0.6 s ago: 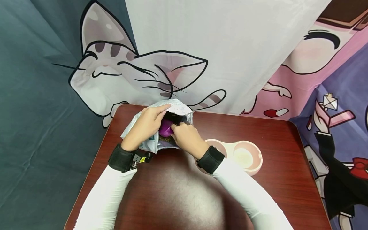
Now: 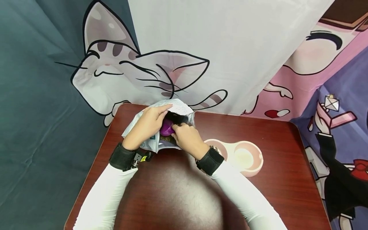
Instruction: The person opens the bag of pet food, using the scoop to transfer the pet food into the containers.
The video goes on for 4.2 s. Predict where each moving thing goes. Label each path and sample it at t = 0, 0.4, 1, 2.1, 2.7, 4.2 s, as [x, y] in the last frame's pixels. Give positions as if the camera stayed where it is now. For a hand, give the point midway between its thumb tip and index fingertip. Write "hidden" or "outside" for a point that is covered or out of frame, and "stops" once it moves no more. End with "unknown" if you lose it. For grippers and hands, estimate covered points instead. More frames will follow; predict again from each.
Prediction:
purple plastic scoop: [168, 129] [169, 129] [170, 127] [183, 130] [183, 132] [245, 148]
left hand: [165, 108] [165, 108] [165, 108] [160, 102] stops
right hand: [168, 131] [168, 131] [168, 129] [192, 139] [195, 143] [257, 161]

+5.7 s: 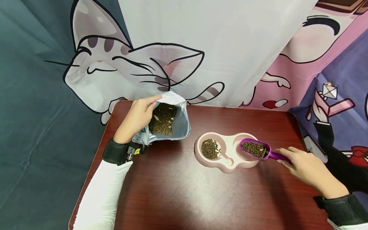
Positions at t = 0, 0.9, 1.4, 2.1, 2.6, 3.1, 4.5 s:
purple plastic scoop: [262, 151] [263, 147] [264, 141] [271, 132] [274, 133] [272, 140] [271, 145]
right hand: [272, 158] [269, 152] [276, 150] [279, 146] [277, 148] [270, 155] [262, 161]

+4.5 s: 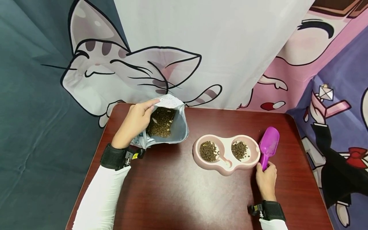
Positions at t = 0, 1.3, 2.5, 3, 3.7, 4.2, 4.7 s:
teal pet food bag: [160, 122] [172, 122] [183, 130] [182, 126] [180, 124] [181, 123] [186, 126]
left hand: [152, 103] [165, 96] [180, 101] [164, 126] [153, 121] [153, 118] [152, 117]
right hand: [261, 163] [246, 124] [204, 121] [202, 116] [205, 106] [211, 103] [217, 110]

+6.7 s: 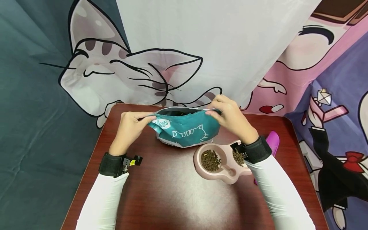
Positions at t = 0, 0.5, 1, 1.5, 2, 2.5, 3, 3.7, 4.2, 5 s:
left hand: [151, 115] [152, 114] [175, 113] [188, 113] [189, 113] [187, 113] [187, 113] [184, 114] [182, 115] [177, 116]
right hand: [202, 113] [198, 112] [199, 113] [198, 113] [195, 112] [195, 112] [191, 112] [188, 113] [187, 113] [183, 114]

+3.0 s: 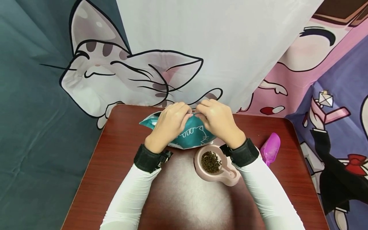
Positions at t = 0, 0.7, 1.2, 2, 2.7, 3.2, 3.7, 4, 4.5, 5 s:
left hand: [187, 114] [184, 115] [182, 117] [177, 117] [168, 118] [170, 116] [158, 119] [156, 119] [156, 119] [151, 119]
right hand: [191, 114] [189, 114] [188, 115] [183, 115] [183, 115] [173, 114] [172, 115] [172, 116] [167, 116] [163, 116]

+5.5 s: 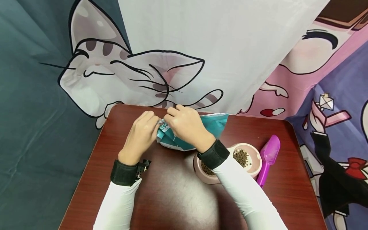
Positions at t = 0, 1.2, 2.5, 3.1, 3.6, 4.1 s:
left hand: [155, 122] [166, 119] [172, 119] [180, 120] [183, 118] [187, 119]
right hand: [165, 119] [176, 120] [190, 118] [196, 118] [195, 117] [192, 118]

